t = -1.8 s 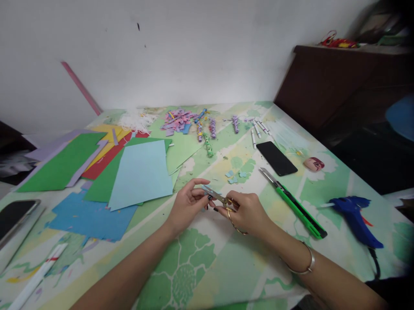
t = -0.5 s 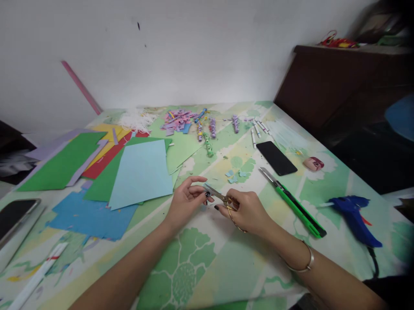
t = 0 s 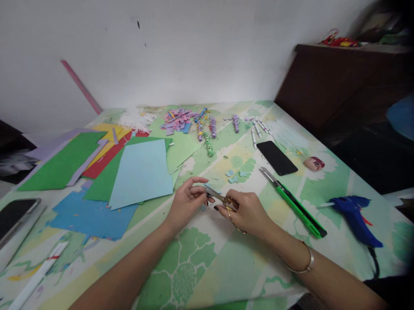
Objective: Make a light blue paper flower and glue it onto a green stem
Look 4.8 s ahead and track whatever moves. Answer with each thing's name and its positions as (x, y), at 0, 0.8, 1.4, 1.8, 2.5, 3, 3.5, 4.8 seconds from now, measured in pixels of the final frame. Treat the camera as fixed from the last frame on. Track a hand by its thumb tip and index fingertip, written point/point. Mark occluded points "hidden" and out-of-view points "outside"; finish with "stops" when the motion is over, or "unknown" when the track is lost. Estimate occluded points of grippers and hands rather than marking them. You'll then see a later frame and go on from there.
left hand: (209, 194)/(208, 183) (208, 192)/(204, 180) (204, 189)/(199, 178) (208, 192)/(202, 179) (206, 189)/(199, 178) (207, 191)/(201, 180) (208, 193)/(203, 182) (208, 192)/(200, 179)

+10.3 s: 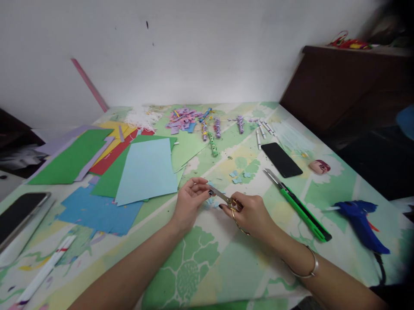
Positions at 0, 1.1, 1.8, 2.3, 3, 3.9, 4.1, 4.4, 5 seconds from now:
small light blue paper cutout: (212, 191) (216, 196) (222, 204) (223, 205) (226, 204) (226, 201) (251, 177) stops
left hand: (212, 191)/(206, 182) (217, 194)/(209, 187) (222, 201)/(215, 195) (223, 204)/(221, 202) (225, 205)/(218, 195) (226, 204)/(220, 198) (226, 206)/(224, 201) (224, 182)/(225, 176) (234, 176)/(234, 175)
right hand: (224, 205)/(234, 210) (228, 203)/(221, 204) (225, 206)/(224, 207) (224, 207)/(224, 208) (232, 204)/(230, 204) (232, 201)/(229, 202) (252, 180)/(249, 178) (255, 177)/(252, 172) (256, 177)/(252, 174)

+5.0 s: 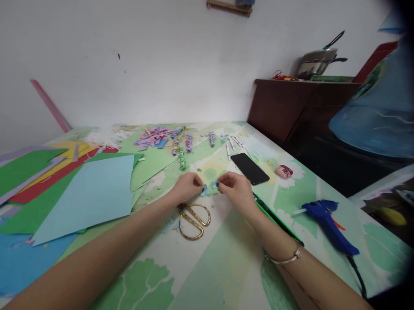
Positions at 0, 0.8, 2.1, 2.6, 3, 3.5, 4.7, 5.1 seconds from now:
small light blue paper cutout: (215, 185) (208, 191) (212, 189) (214, 186) (211, 186) (205, 190) stops
left hand: (201, 189)/(202, 187) (199, 197)/(201, 194) (204, 201)/(205, 202) (208, 201)/(206, 198) (204, 189)/(204, 191) (206, 189)/(205, 191) (207, 194)/(202, 187) (207, 194)/(202, 188)
right hand: (221, 185)/(217, 183) (215, 193)/(211, 191) (216, 190)/(213, 187) (218, 187)/(216, 185) (213, 186)/(215, 184) (207, 192)/(212, 190) (209, 189)/(214, 187) (209, 189)/(214, 188)

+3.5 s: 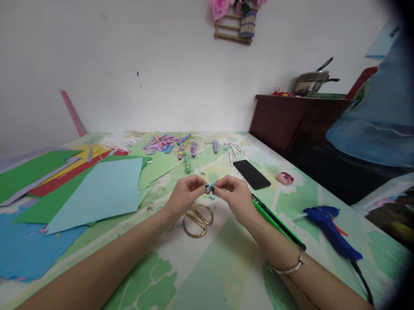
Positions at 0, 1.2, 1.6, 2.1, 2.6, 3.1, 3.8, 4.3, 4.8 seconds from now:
small light blue paper cutout: (210, 188) (210, 187) (211, 187) (210, 187) (210, 187) (201, 197) (180, 226) (179, 232) (177, 223)
blue hot glue gun: (326, 223) (326, 223) (326, 223) (326, 223) (326, 223) (326, 223) (326, 224) (293, 239) (233, 266)
left hand: (211, 187)/(210, 189) (212, 191)/(207, 186) (212, 191)/(207, 186) (212, 191)/(207, 185) (211, 187)/(211, 189) (202, 193)/(203, 195) (175, 226)/(172, 232) (175, 232)/(175, 235) (172, 224)/(172, 228)
right hand: (211, 190)/(216, 188) (213, 186)/(218, 185) (214, 186)/(218, 186) (213, 186)/(217, 187) (213, 186)/(218, 187) (225, 175)/(225, 178) (333, 239)/(351, 236) unknown

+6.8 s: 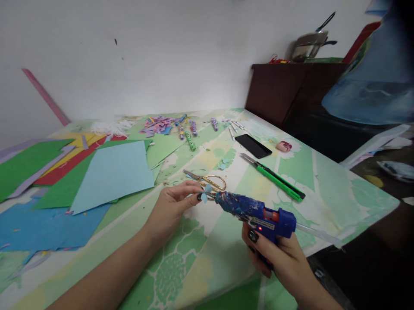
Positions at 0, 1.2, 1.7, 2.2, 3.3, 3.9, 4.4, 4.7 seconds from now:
small light blue paper cutout: (205, 195) (202, 187) (203, 191) (203, 190) (212, 203) (214, 204) stops
blue hot glue gun: (259, 217) (270, 220) (259, 227) (292, 197) (304, 186) stops
left hand: (205, 195)/(206, 193) (199, 190)/(201, 188) (200, 192)/(202, 189) (200, 193)/(201, 193) (208, 204)/(210, 207) (209, 206)/(211, 209) (211, 207)/(212, 209) (211, 207)/(209, 202)
right hand: (248, 231)/(247, 241) (257, 233)/(249, 240) (244, 243)/(238, 231) (276, 196)/(283, 195) (220, 208)/(221, 209) (223, 207)/(223, 206) stops

